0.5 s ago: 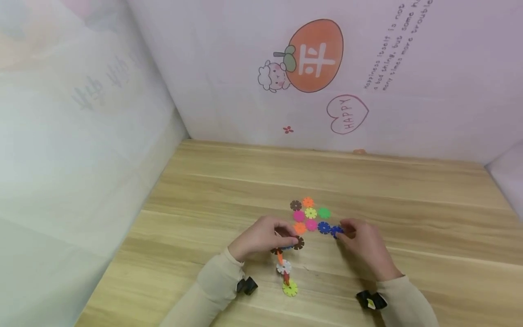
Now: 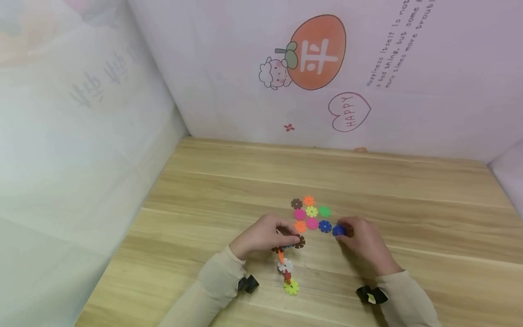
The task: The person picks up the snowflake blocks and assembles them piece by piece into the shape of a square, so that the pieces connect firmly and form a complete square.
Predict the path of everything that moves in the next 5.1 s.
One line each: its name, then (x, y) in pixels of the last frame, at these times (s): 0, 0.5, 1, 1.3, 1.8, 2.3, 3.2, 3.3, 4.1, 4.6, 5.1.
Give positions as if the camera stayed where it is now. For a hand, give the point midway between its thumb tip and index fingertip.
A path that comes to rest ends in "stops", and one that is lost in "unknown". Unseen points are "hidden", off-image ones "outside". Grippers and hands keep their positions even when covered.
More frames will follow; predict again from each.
dark blue snowflake block: (338, 231) (337, 235) (324, 237) (319, 239) (314, 242) (310, 243) (308, 245) (308, 245) (303, 239) (300, 236) (299, 234)
right hand: (343, 232) (341, 235) (329, 240) (324, 242) (320, 245) (318, 245) (317, 247) (316, 248) (326, 230) (330, 225) (331, 226)

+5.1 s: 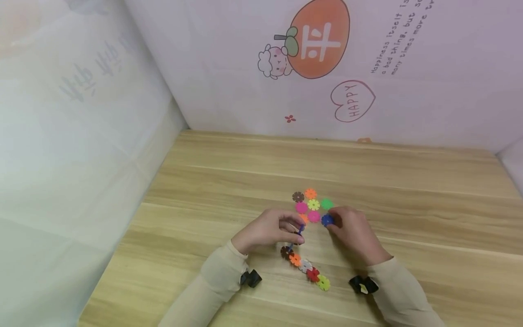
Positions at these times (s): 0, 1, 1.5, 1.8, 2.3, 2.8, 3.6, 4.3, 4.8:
dark blue snowflake block: (301, 229) (302, 229) (303, 230) (304, 229) (303, 234) (301, 234) (297, 235) (292, 233) (290, 232)
dark blue snowflake block: (328, 220) (320, 221) (312, 221) (311, 220) (308, 226) (307, 225) (301, 227) (294, 224) (292, 223)
left hand: (309, 234) (312, 232) (313, 232) (314, 231) (315, 237) (316, 236) (308, 228) (300, 226) (298, 225)
right hand: (333, 220) (324, 220) (315, 219) (315, 218) (313, 225) (311, 225) (310, 221) (337, 209) (331, 204)

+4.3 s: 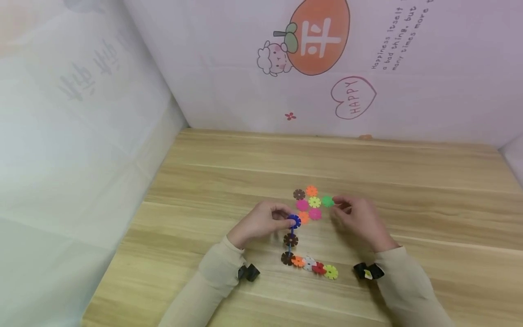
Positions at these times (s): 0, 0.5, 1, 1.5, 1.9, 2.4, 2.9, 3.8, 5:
green snowflake block: (327, 201) (326, 200) (327, 206) (321, 213) (314, 222) (307, 223) (305, 223) stops
right hand: (337, 206) (332, 202) (331, 207) (326, 217) (319, 225) (314, 229) (314, 228) (311, 231) (324, 216)

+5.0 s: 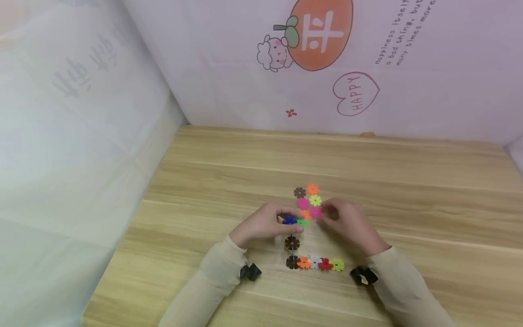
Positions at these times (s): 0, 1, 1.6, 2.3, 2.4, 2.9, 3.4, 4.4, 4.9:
dark blue snowflake block: (290, 221) (290, 221) (290, 222) (291, 221) (291, 221) (288, 224) (280, 237) (276, 235) (276, 235)
green snowflake block: (302, 223) (303, 223) (303, 223) (303, 225) (302, 225) (298, 225) (291, 234) (285, 233) (285, 233)
pink snowflake block: (315, 213) (317, 219) (318, 223) (313, 224) (312, 225) (309, 226) (303, 228) (297, 228) (297, 227)
right hand: (325, 215) (321, 222) (321, 225) (316, 226) (315, 227) (313, 228) (309, 227) (309, 216) (308, 221)

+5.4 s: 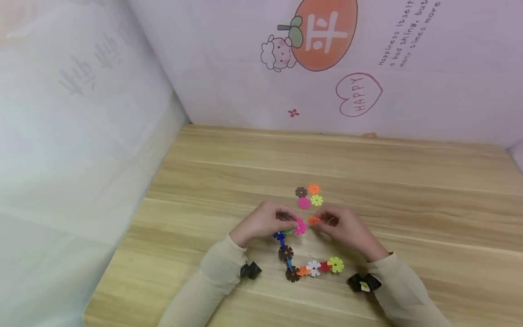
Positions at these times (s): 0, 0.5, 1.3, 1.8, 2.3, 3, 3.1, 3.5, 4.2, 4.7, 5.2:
multicolored snowflake block chain: (292, 271) (291, 271) (284, 275) (283, 273) (284, 277) stops
dark blue snowflake block: (282, 243) (282, 244) (281, 246) (280, 246) (278, 249) stops
dark blue snowflake block: (279, 235) (279, 235) (280, 239) (279, 238) (277, 242) stops
orange snowflake block: (314, 221) (313, 227) (310, 231) (308, 231) (306, 230) stops
yellow snowflake block: (317, 200) (317, 200) (317, 200) (317, 200) (317, 200) (317, 200) (317, 200) (317, 200) (317, 202) (322, 210) (323, 217)
left hand: (304, 226) (306, 225) (308, 230) (309, 228) (313, 232) stops
right hand: (318, 225) (319, 231) (314, 236) (314, 235) (315, 235) (324, 216) (327, 210) (325, 202) (324, 202) (327, 208) (328, 217)

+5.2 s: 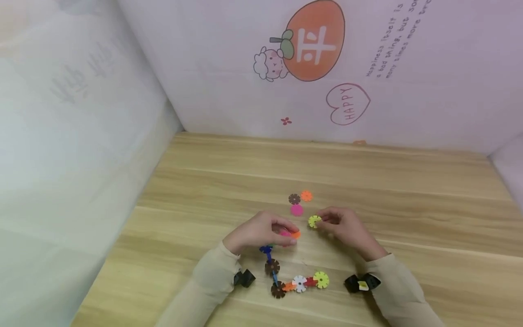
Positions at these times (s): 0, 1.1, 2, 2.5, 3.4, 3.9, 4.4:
multicolored snowflake block chain: (278, 285) (278, 285) (279, 285) (278, 284) (276, 287) (277, 277) (282, 275)
dark blue snowflake block: (266, 248) (266, 249) (266, 248) (265, 247) (259, 249) (256, 243) (257, 244)
green snowflake block: hidden hidden (275, 244) (272, 245) (266, 245) (263, 237) (264, 238)
pink snowflake block: (286, 237) (288, 237) (286, 237) (284, 236) (276, 242) (271, 234) (271, 232)
orange snowflake block: (295, 235) (297, 238) (296, 235) (293, 234) (283, 236) (278, 226) (277, 224)
yellow snowflake block: (315, 222) (305, 234) (304, 231) (302, 229) (291, 230) (285, 219) (284, 216)
left hand: (303, 238) (304, 240) (303, 237) (302, 234) (294, 231) (288, 221) (287, 218)
right hand: (320, 222) (311, 234) (311, 230) (313, 215) (302, 214) stops

